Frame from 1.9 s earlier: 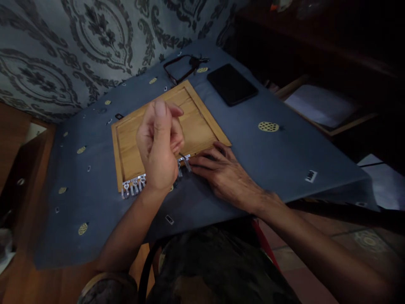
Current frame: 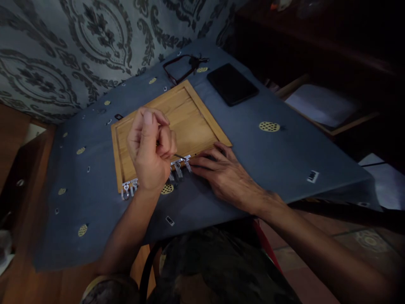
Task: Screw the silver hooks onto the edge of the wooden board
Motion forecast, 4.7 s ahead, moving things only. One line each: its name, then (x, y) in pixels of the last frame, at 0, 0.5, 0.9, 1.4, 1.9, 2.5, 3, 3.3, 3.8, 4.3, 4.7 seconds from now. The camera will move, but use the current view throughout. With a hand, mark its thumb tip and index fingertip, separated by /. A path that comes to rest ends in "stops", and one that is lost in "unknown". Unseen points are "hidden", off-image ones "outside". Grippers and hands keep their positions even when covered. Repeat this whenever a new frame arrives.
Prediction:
yellow and black screwdriver: (172, 153) (173, 153) (177, 154) (175, 148) (183, 152) (143, 139) (168, 151) (172, 152) (172, 149) (180, 151) (184, 150)
left hand: (160, 102)/(166, 130) (157, 107)/(173, 134) (169, 104)/(183, 123) (160, 79)/(183, 117) (202, 87)/(196, 119) (127, 83)/(152, 114) (158, 102)/(170, 131) (163, 100)/(175, 128) (160, 87)/(178, 116) (192, 94)/(188, 122) (210, 101)/(195, 124)

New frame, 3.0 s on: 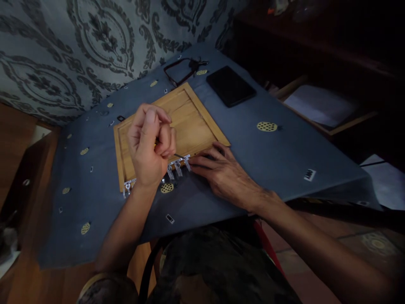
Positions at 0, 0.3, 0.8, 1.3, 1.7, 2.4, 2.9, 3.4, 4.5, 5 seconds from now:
yellow and black screwdriver: (167, 149) (171, 150) (171, 148) (179, 150) (183, 149) (150, 138) (154, 142) stops
left hand: (157, 104)/(169, 130) (162, 102)/(173, 127) (159, 90)/(176, 116) (188, 96)/(185, 122) (204, 102)/(192, 123) (134, 120)/(134, 124) (195, 174)/(184, 158) (194, 173)/(185, 164) (113, 129)/(108, 126) (115, 132)/(110, 128)
right hand: (201, 171)/(185, 171) (201, 172)/(185, 170) (202, 171)/(185, 171) (202, 171)/(186, 171) (201, 171)/(186, 171) (204, 171)/(187, 172) (204, 170)/(187, 172) (205, 170)/(187, 171) (209, 169)/(192, 171) (210, 170)/(194, 171)

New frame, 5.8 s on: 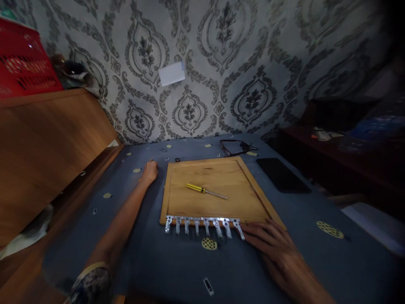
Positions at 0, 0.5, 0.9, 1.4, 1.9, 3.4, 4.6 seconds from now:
right hand: (256, 245)/(236, 236) (257, 244)/(233, 233) (258, 245)/(232, 234) (258, 246)/(235, 238) (256, 248)/(236, 236) (259, 249)/(241, 237) (266, 251)/(240, 236)

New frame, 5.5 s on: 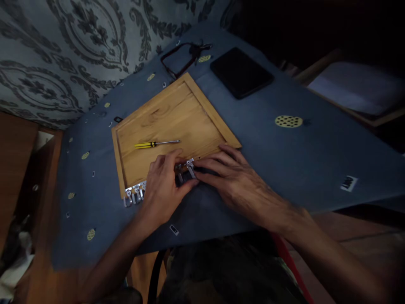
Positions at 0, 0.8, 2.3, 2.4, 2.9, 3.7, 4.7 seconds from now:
yellow and black screwdriver: (153, 144) (153, 144) (151, 146) (153, 145) (190, 110) (217, 136) (221, 147)
left hand: (192, 178)/(183, 153) (193, 179)/(180, 152) (197, 180)/(189, 165) (197, 180)/(189, 167) (193, 179)/(187, 167) (193, 180)/(181, 155) (194, 179)/(181, 156)
right hand: (212, 174)/(192, 177) (209, 171)/(185, 169) (158, 145)/(154, 147) (159, 145)/(156, 147) (174, 141)/(181, 129) (189, 155)/(189, 151) (190, 162)/(195, 170)

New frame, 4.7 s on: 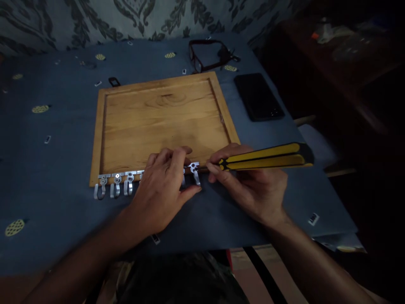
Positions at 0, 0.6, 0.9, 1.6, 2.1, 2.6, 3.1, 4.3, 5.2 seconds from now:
yellow and black screwdriver: (250, 160) (251, 166) (242, 167) (251, 160) (259, 156) (275, 156) (267, 160) (241, 162) (219, 158)
left hand: (192, 183)/(191, 155) (193, 182)/(190, 155) (192, 181)/(190, 152) (270, 171)/(280, 157) (245, 159)/(240, 149) (232, 154)/(253, 123) (237, 141)/(246, 116) (222, 146)/(224, 111) (207, 155)/(204, 131)
right hand: (207, 166)/(210, 176) (200, 166)/(197, 175) (198, 166)/(195, 173) (203, 166)/(195, 168) (193, 181)/(193, 157) (192, 181)/(191, 156) (192, 181)/(191, 158) (193, 181)/(192, 164) (192, 180)/(188, 168)

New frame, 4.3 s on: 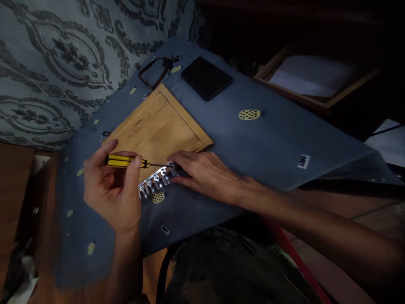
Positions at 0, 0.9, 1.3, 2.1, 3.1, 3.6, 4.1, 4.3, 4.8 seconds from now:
yellow and black screwdriver: (135, 162) (134, 163) (135, 164) (120, 168) (135, 162) (133, 166) (133, 167) (135, 163) (137, 164)
left hand: (139, 154)/(117, 143) (144, 161)/(127, 152) (144, 162)/(134, 157) (128, 164)/(109, 160) (139, 160)/(114, 147) (140, 160)/(116, 149) (115, 139)/(130, 166) (111, 123)/(131, 165) (122, 136)/(136, 170)

